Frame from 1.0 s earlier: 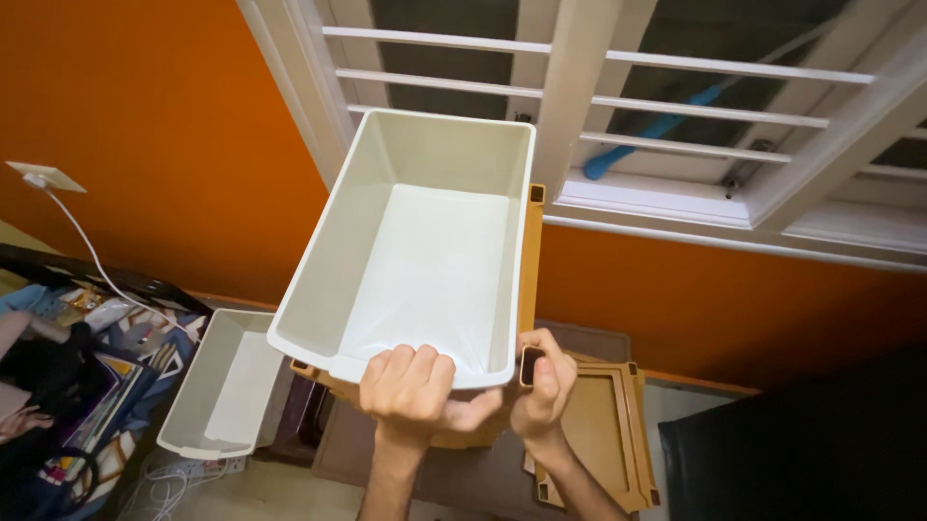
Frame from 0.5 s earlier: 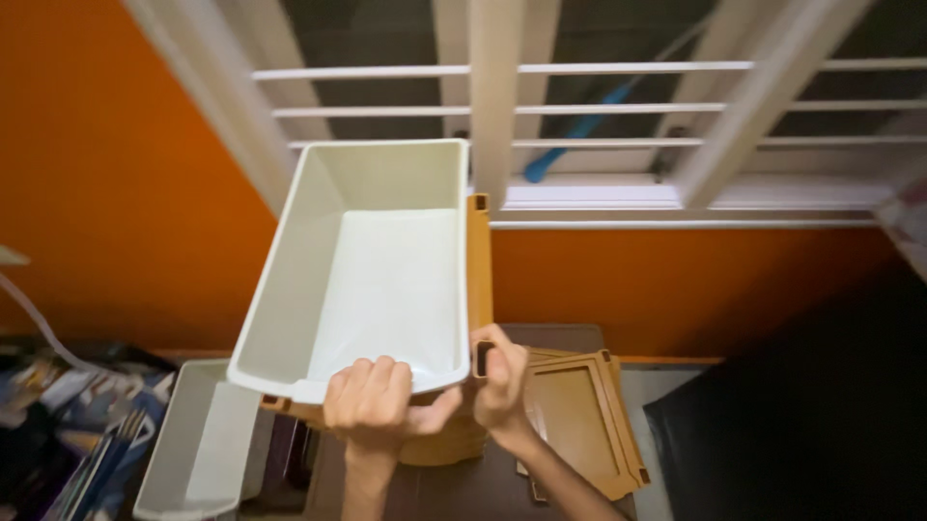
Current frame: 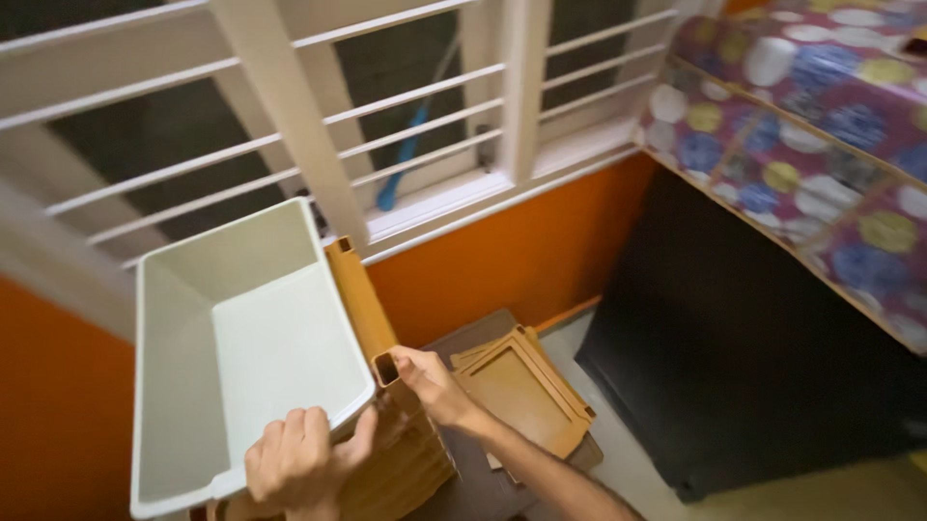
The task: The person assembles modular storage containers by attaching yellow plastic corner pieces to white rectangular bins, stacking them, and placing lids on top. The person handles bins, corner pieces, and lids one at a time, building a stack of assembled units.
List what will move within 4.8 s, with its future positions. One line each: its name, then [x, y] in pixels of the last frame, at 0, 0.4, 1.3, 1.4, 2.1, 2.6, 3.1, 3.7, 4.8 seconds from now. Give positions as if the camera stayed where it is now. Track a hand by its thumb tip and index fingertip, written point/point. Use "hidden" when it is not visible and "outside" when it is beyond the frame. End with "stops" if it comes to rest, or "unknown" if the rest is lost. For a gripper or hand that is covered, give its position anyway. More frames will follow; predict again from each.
yellow plastic corner piece: hidden hidden outside outside outside outside outside outside [585, 214]
left hand: [359, 399]/[318, 440] [378, 400]/[344, 386] [872, 275]/[870, 252] [909, 256]/[908, 233] outside outside outside outside [545, 204]/[536, 184]
right hand: [405, 364]/[383, 373] [514, 357]/[497, 358] outside outside outside outside outside outside [609, 221]/[592, 214]

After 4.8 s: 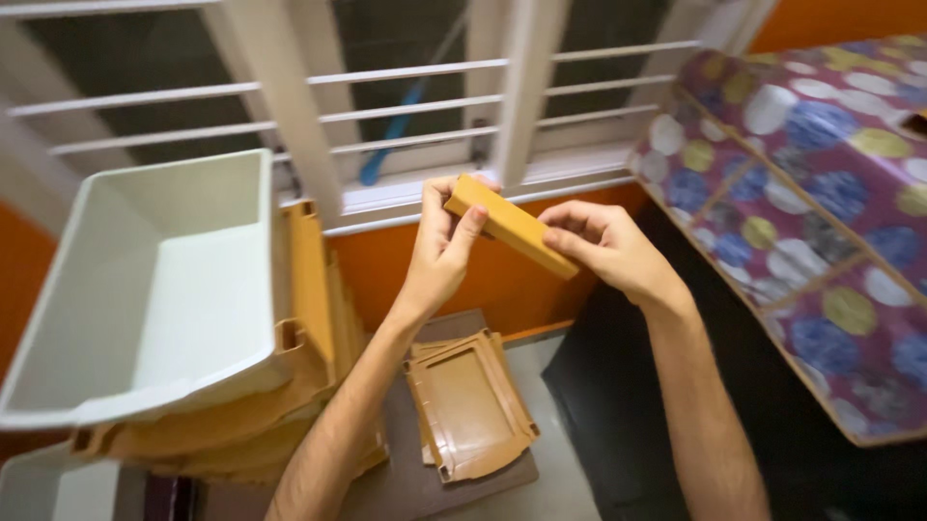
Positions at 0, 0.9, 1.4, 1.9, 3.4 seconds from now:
yellow plastic corner piece: [511, 226] [335, 261] [337, 195] [315, 170] [301, 172]
left hand: [482, 208]/[478, 186] [315, 316]/[302, 301] [336, 356]/[295, 307] [325, 349]/[296, 317] [324, 347]/[292, 336]
right hand: [547, 238]/[536, 229] [362, 238]/[343, 234] [340, 198]/[349, 179] [311, 177]/[318, 148] [302, 181]/[303, 165]

